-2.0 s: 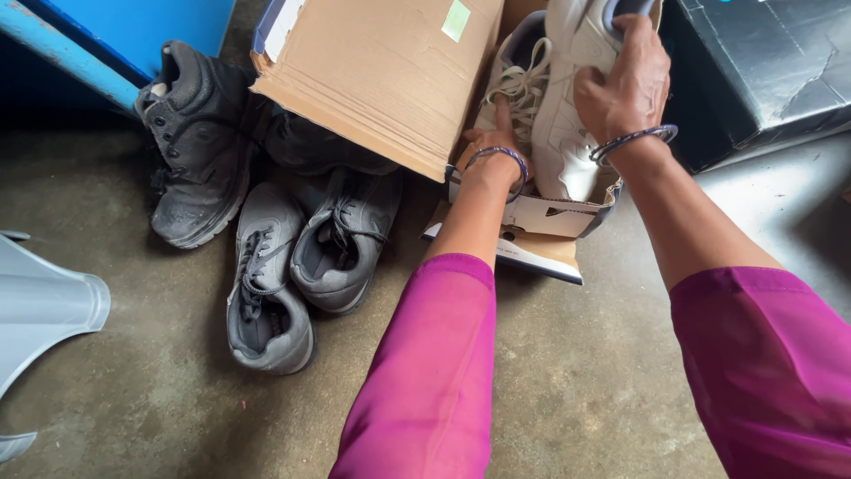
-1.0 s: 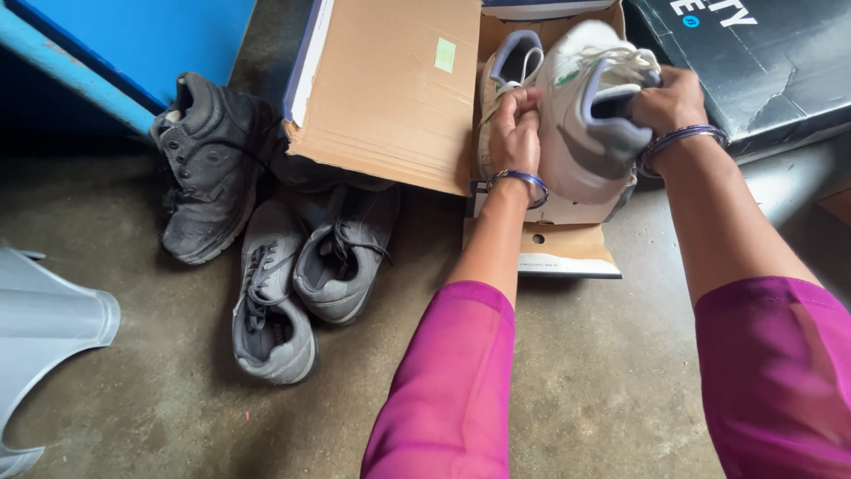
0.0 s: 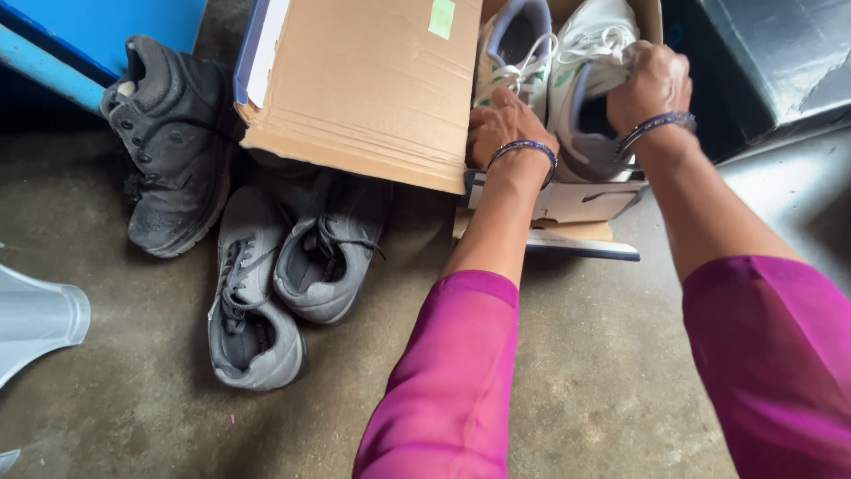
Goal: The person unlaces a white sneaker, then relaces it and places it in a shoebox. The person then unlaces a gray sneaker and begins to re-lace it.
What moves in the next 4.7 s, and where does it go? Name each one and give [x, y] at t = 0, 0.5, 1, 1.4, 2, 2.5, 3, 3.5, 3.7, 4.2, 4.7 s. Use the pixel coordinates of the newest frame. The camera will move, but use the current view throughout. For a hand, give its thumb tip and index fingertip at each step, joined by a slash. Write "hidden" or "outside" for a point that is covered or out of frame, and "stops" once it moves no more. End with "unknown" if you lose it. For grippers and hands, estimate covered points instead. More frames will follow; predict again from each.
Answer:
white sneaker: [593, 82] [593, 96] [596, 85] [601, 104] [642, 176] [642, 176] [642, 176] hidden hidden hidden hidden
white sneaker: [516, 64] [513, 72] [512, 86] [528, 147] hidden hidden hidden hidden hidden hidden hidden
navy Red Tape shoebox: [525, 109] [525, 109] [525, 109] [525, 109] [566, 161] [565, 159] [580, 111] [568, 108] [565, 102] [543, 83] [515, 52]
left hand: [537, 137]/[494, 104] [530, 144]/[508, 96] [531, 141]/[506, 121] [545, 151]/[536, 107] [537, 279]/[596, 195] [498, 224]/[460, 210] [501, 219]/[495, 161] [526, 235]/[548, 200] [527, 232]/[552, 198] [499, 244]/[514, 181] [336, 173]/[302, 114]
right hand: [636, 83]/[633, 56] [602, 75]/[639, 32] [564, 175]/[592, 153] [601, 125]/[626, 108] [649, 261]/[660, 170] [610, 238]/[632, 216] [600, 221]/[646, 195] [695, 211]/[672, 207] [642, 188]/[649, 177] [621, 145]/[611, 139] [509, 153]/[555, 97]

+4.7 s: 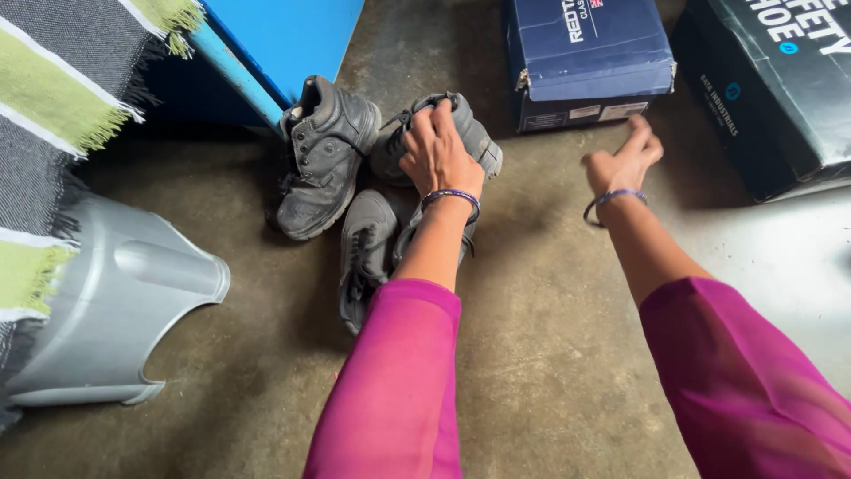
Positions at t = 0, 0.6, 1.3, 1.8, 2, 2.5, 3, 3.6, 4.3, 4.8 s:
gray low-top sneaker: [415, 237] [415, 237] [442, 245] [444, 256] [461, 269] [534, 274] [620, 327] [606, 321] [606, 321] [614, 321]
gray low-top sneaker: [364, 255] [364, 255] [364, 255] [364, 255] [364, 255] [364, 255] [364, 255] [364, 255] [397, 262] [393, 268]
dark gray ankle boot: [428, 141] [411, 132] [534, 218] stops
left hand: [458, 155]/[446, 106] [498, 145]/[441, 116] [483, 233]/[453, 193] [477, 249]/[466, 211] [504, 266]/[478, 224] [595, 306]/[553, 243] [625, 343]/[617, 282] [509, 262]/[520, 232] [454, 264]/[449, 243] [436, 281]/[433, 267]
right hand: [588, 162]/[633, 118] [553, 214]/[550, 192] [605, 234]/[595, 220] [595, 266]/[581, 252] [594, 271]/[577, 256] [609, 272]/[591, 252] [633, 280]/[625, 258] [606, 273]/[582, 243] [567, 272]/[537, 262] [602, 279]/[572, 263]

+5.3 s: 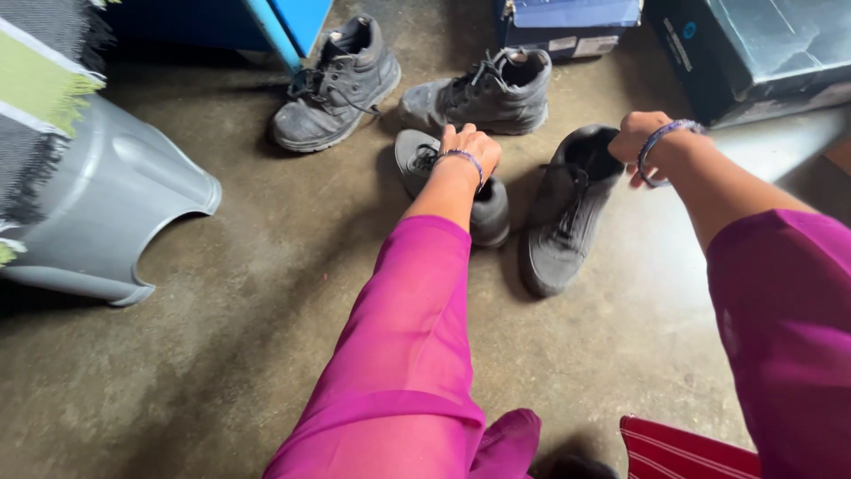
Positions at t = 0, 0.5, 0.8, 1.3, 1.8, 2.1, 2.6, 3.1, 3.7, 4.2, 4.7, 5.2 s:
gray low-top sneaker: [569, 206] [565, 213] [576, 216] [573, 209] [556, 258] [549, 263] [527, 237] [538, 236] stops
gray low-top sneaker: [445, 184] [431, 165] stops
left hand: [483, 159]/[486, 156] [551, 220]/[542, 190] [567, 239]/[562, 194] [566, 283]/[556, 218] [508, 252]/[519, 226] [505, 273]/[482, 243] [524, 240]/[516, 216] [534, 234]/[533, 219] [537, 240]/[532, 225] stops
right hand: [613, 150]/[621, 147] [587, 192]/[583, 175] [581, 212]/[585, 189] [580, 216]/[590, 182] [568, 216]/[585, 240] [564, 234]/[580, 244] [548, 229]/[546, 234] [573, 246]/[568, 231] [547, 247]/[554, 233] [593, 218]/[595, 217] [621, 211]/[625, 188] [547, 233]/[551, 226]

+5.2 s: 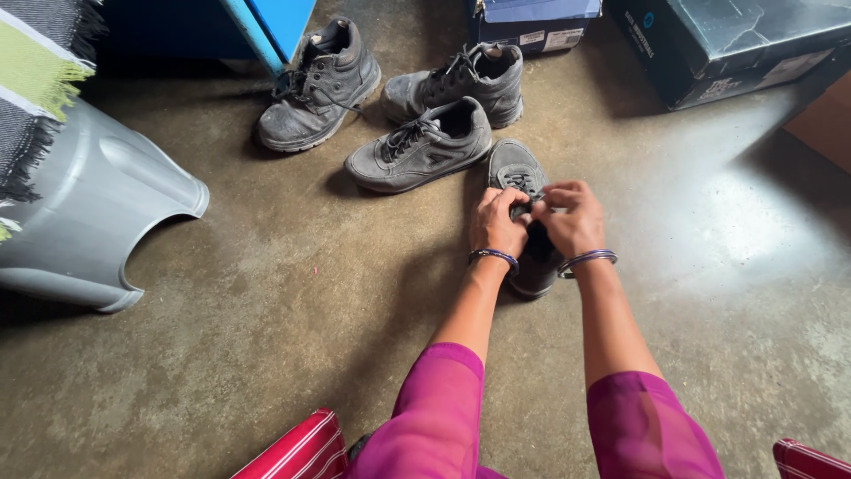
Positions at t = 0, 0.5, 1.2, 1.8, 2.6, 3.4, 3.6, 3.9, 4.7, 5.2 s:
gray low-top sneaker: [527, 213] [532, 249] [528, 221] [520, 226] [526, 223] [532, 221] [530, 221] [530, 221] [527, 224] [522, 224]
left hand: [528, 217]/[525, 199] [497, 216]/[520, 206] [523, 202]/[527, 193] [464, 151]/[464, 161] [517, 216]/[522, 173] [525, 208]/[513, 200] [511, 202]/[502, 202] [521, 203]/[527, 196] [510, 200]/[518, 195] [468, 196]/[472, 198]
right hand: [536, 203]/[540, 199] [581, 225]/[559, 192] [522, 228]/[552, 177] [527, 233]/[541, 190] [667, 210]/[660, 216] [553, 215]/[552, 174] [585, 215]/[577, 185] [577, 207]/[556, 180] [550, 209]/[533, 197] [551, 209]/[533, 199]

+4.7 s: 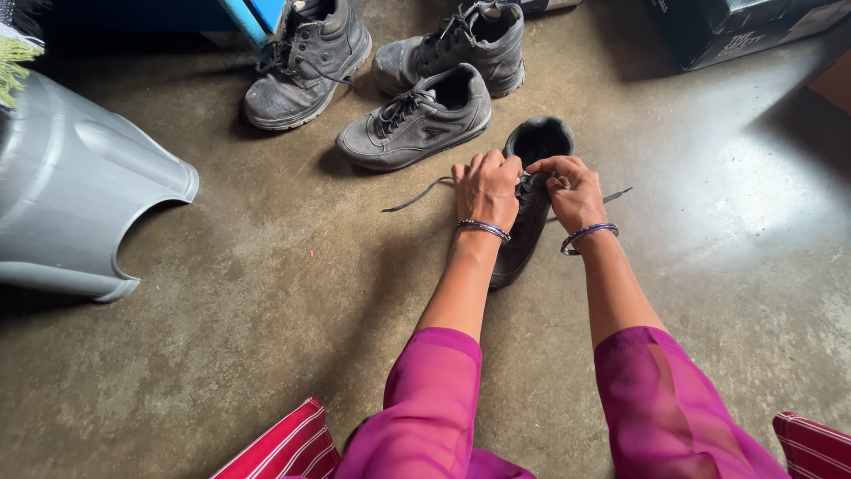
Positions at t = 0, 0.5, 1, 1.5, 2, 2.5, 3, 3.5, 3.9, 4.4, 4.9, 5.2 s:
gray low-top sneaker: [528, 200] [523, 200] [530, 199] [522, 200] [524, 199] [527, 205] [524, 199] [522, 196] [523, 197] [520, 203] [513, 189] [518, 141]
left hand: [510, 175]/[518, 170] [465, 171]/[469, 174] [509, 178]/[523, 170] [459, 171]/[450, 162] [475, 178]/[478, 176] [401, 201]/[409, 196] [527, 211]/[521, 158] [530, 208]/[517, 157] [528, 208]/[515, 156] [509, 197]/[524, 152] [502, 172]/[510, 151] [498, 132]/[509, 110]
right hand: [552, 182]/[534, 170] [554, 183]/[534, 172] [557, 182]/[536, 170] [556, 183]/[536, 172] [553, 185]/[534, 173] [563, 184]/[552, 178] [525, 193]/[530, 180] [514, 172]/[524, 183] [549, 171]/[547, 182] [542, 165]/[541, 180] [527, 132]/[528, 154] [526, 86]/[532, 113]

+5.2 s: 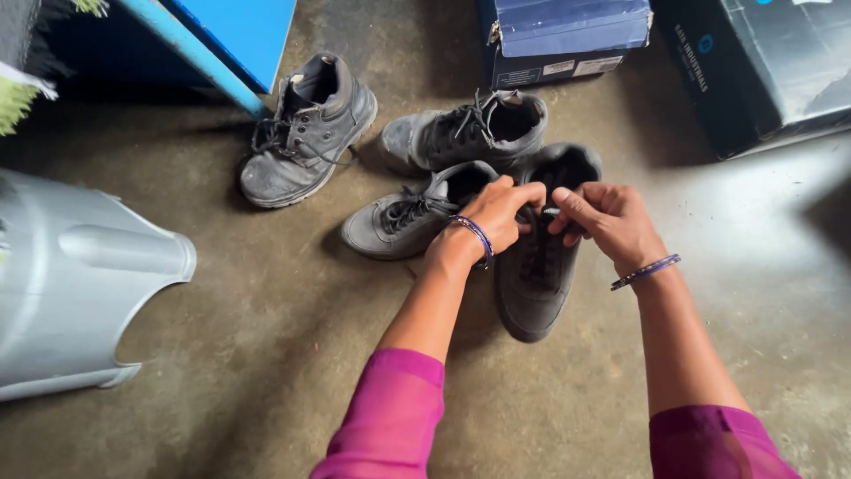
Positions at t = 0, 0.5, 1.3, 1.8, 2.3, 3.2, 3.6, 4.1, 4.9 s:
gray low-top sneaker: [545, 242] [597, 189] hidden hidden hidden hidden hidden hidden hidden
left hand: [523, 223]/[536, 204] [521, 196]/[581, 154] unknown
right hand: [559, 192]/[563, 216] [644, 146]/[620, 152] unknown

